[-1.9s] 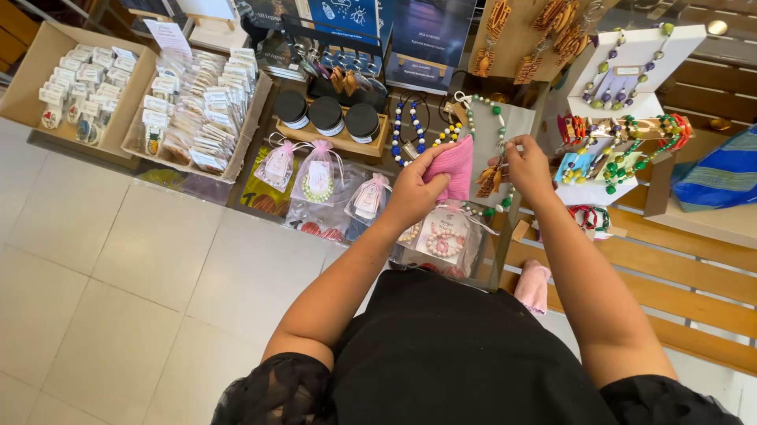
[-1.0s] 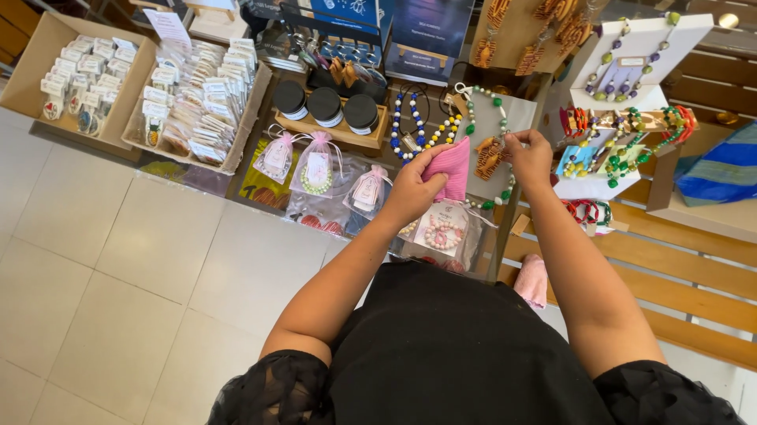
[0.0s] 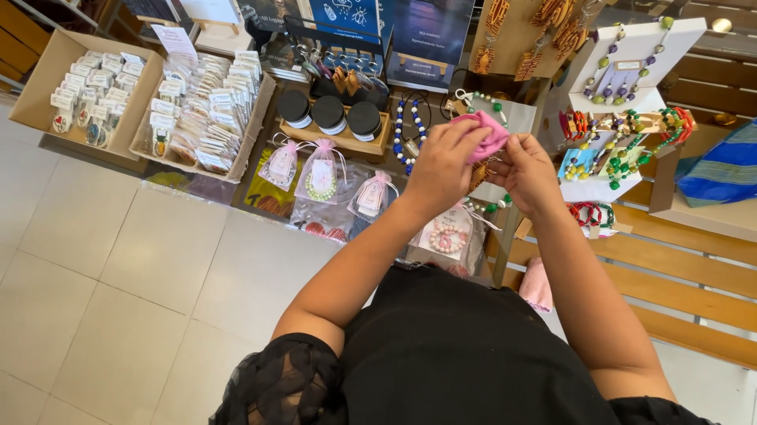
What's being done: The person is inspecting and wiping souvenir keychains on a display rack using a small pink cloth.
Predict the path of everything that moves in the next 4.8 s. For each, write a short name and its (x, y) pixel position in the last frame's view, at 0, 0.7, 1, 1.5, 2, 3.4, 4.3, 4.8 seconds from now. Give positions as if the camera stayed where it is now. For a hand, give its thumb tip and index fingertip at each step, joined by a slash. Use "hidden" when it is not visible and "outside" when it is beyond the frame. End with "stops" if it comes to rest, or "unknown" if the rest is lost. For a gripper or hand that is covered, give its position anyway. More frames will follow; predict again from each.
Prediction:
small pink cloth: (485, 135) (461, 156) (456, 167) (490, 191) (494, 152) (472, 121) (466, 136) (467, 154)
carved wooden keychain: (478, 175) (494, 157) (496, 155) (529, 168) (519, 159) (511, 43) (517, 35) (517, 35)
left hand: (468, 158)/(486, 129) (444, 180)/(460, 157) (444, 183)/(459, 168) (474, 200)/(495, 176) (479, 165)/(498, 131) (462, 132)/(473, 103) (457, 146)/(467, 118) (459, 161)/(469, 137)
right hand: (514, 137)/(506, 143) (544, 125)/(535, 133) (557, 124)/(547, 128) (561, 118)/(551, 126) (546, 120)/(536, 123) outside/(530, 4) (519, 76)/(517, 76) (503, 144)/(506, 135)

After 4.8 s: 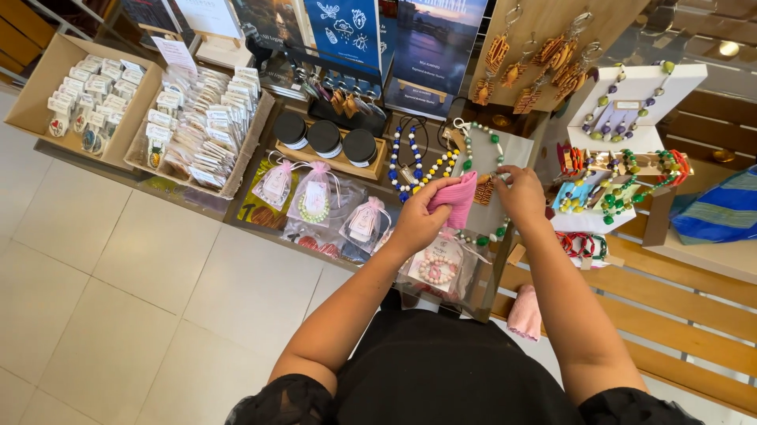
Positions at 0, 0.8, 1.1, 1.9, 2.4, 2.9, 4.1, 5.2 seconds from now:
small pink cloth: (457, 198) (438, 213) (459, 211) (476, 203) (462, 221) (471, 213) (506, 245) (486, 191)
carved wooden keychain: (484, 191) (487, 198) (487, 204) (491, 203) (493, 203) (523, 199) (528, 207) (526, 171)
left hand: (448, 205)/(459, 181) (428, 221)/(440, 196) (458, 220)/(463, 191) (460, 224)/(483, 212) (449, 238)/(470, 228) (455, 227)/(473, 212) (488, 254)/(517, 243) (475, 200)/(495, 173)
right hand: (496, 181)/(499, 171) (500, 179)/(503, 177) (522, 182)/(517, 183) (528, 177)/(520, 178) (542, 173)/(533, 176) (561, 169)/(557, 167) (564, 175)/(558, 171) (554, 136)/(547, 134)

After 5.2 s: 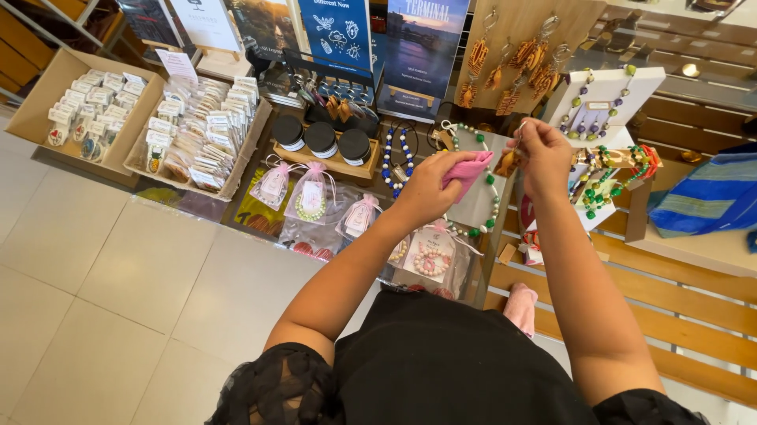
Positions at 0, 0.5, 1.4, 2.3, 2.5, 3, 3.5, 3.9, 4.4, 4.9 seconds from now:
small pink cloth: (468, 170) (463, 160) (454, 171) (452, 179) (453, 181) (463, 198) (466, 213) (510, 223) (559, 248) (522, 262)
carved wooden keychain: (507, 162) (496, 116) (501, 85) (506, 79) stops
left hand: (459, 179)/(476, 153) (448, 171)/(465, 142) (440, 180)/(456, 154) (439, 188)/(457, 162) (445, 188)/(457, 162) (454, 205)/(462, 178) (468, 221)/(465, 192) (515, 233)/(508, 207) (559, 261)/(547, 237) (525, 272)/(515, 252)
right hand: (530, 124)/(524, 122) (518, 63)/(516, 65) (515, 43)/(512, 46) (505, 124)/(504, 123) (495, 150)/(492, 147) (482, 191)/(478, 187) (495, 205)/(486, 205) (537, 208)/(525, 209) (582, 249)/(573, 248) (544, 263)/(537, 266)

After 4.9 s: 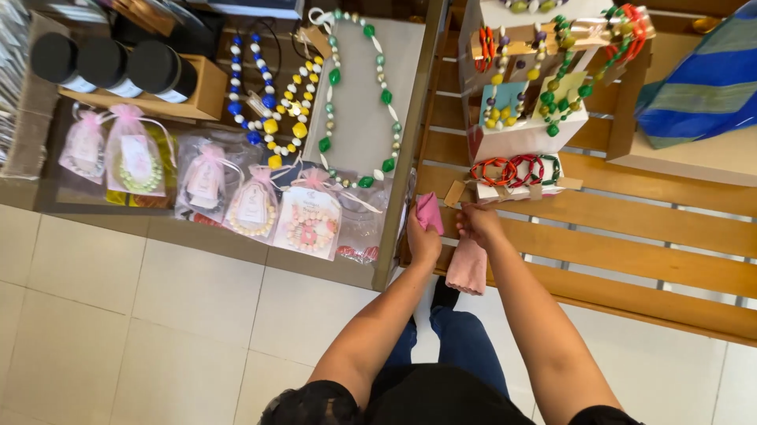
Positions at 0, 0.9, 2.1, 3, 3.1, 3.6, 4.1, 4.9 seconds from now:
small pink cloth: (428, 213) (428, 226) (375, 239) (382, 163) (369, 154) (306, 134) (289, 131) (309, 142)
rectangular wooden keychain: (454, 194) (454, 195) (424, 199) (402, 170) (396, 161) (352, 133) (340, 130) (358, 138)
left hand: (431, 224)/(420, 201) (429, 241)/(415, 217) (364, 263)/(369, 236) (387, 179)/(384, 155) (373, 168)/(371, 145) (306, 144)/(309, 124) (289, 140)/(296, 123) (308, 144)/(317, 132)
right hand: (465, 203)/(460, 205) (451, 211)/(450, 215) (414, 248)/(416, 249) (391, 218)/(396, 220) (390, 212)/(391, 206) (341, 221)/(334, 203) (307, 212)/(293, 200) (295, 215)/(308, 211)

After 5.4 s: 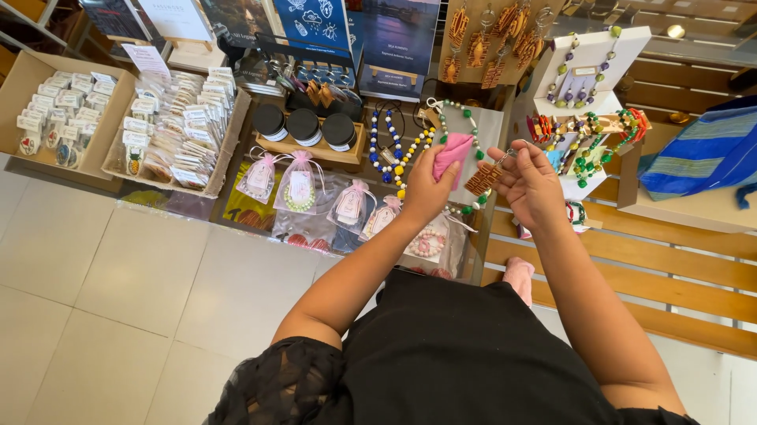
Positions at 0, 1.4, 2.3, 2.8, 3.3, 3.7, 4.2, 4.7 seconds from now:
small pink cloth: (452, 157) (445, 111) (450, 65) (445, 77) (442, 112) (453, 129) (480, 132) (512, 126)
rectangular wooden keychain: (483, 178) (482, 107) (479, 57) (477, 43) (490, 42) (500, 42) stops
left hand: (456, 163)/(445, 146) (443, 122)/(439, 98) (448, 74)/(440, 51) (445, 86)/(438, 64) (442, 121)/(436, 100) (456, 131)/(450, 115) (483, 123)/(474, 107) (518, 120)/(513, 105)
right hand: (525, 152)/(515, 145) (500, 66)/(491, 70) (485, 7)/(484, 12) (486, 4)/(484, 6) (495, 56)/(494, 50) (490, 123)/(483, 121) (495, 139)/(488, 132) (534, 123)/(527, 122)

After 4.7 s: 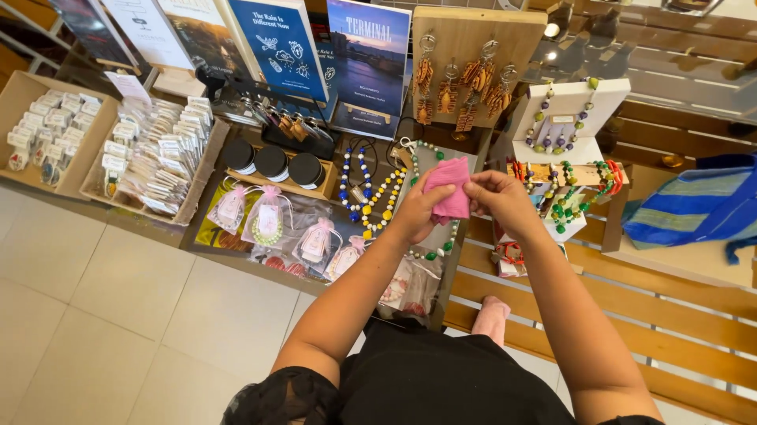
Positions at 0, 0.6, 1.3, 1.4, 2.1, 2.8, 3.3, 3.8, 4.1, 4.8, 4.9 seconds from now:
small pink cloth: (448, 189) (422, 193) (414, 205) (411, 206) (412, 211) (395, 199) (393, 200) (378, 208) (374, 207) (390, 209) (390, 210)
bunch of wooden keychains: (475, 78) (475, 78) (486, 79) (487, 79) (488, 87) (469, 129) (442, 225) (434, 229) (445, 217) (439, 213) (438, 212)
left hand: (449, 187)/(450, 168) (425, 190)/(422, 175) (416, 204)/(414, 187) (414, 205)/(413, 189) (415, 209)/(414, 193) (396, 199)/(397, 184) (393, 201)/(396, 185) (379, 209)/(383, 193) (374, 208)/(378, 191) (393, 211)/(394, 194) (392, 210)/(393, 193)
right hand: (470, 186)/(466, 184) (505, 79)/(500, 77) (503, 49)/(505, 50) (505, 50)/(508, 50) (496, 51)/(498, 57) (475, 112)/(476, 115) (452, 209)/(453, 210) (442, 215)/(444, 215) (457, 200)/(458, 202) (456, 192)/(454, 193) (456, 193)/(455, 194)

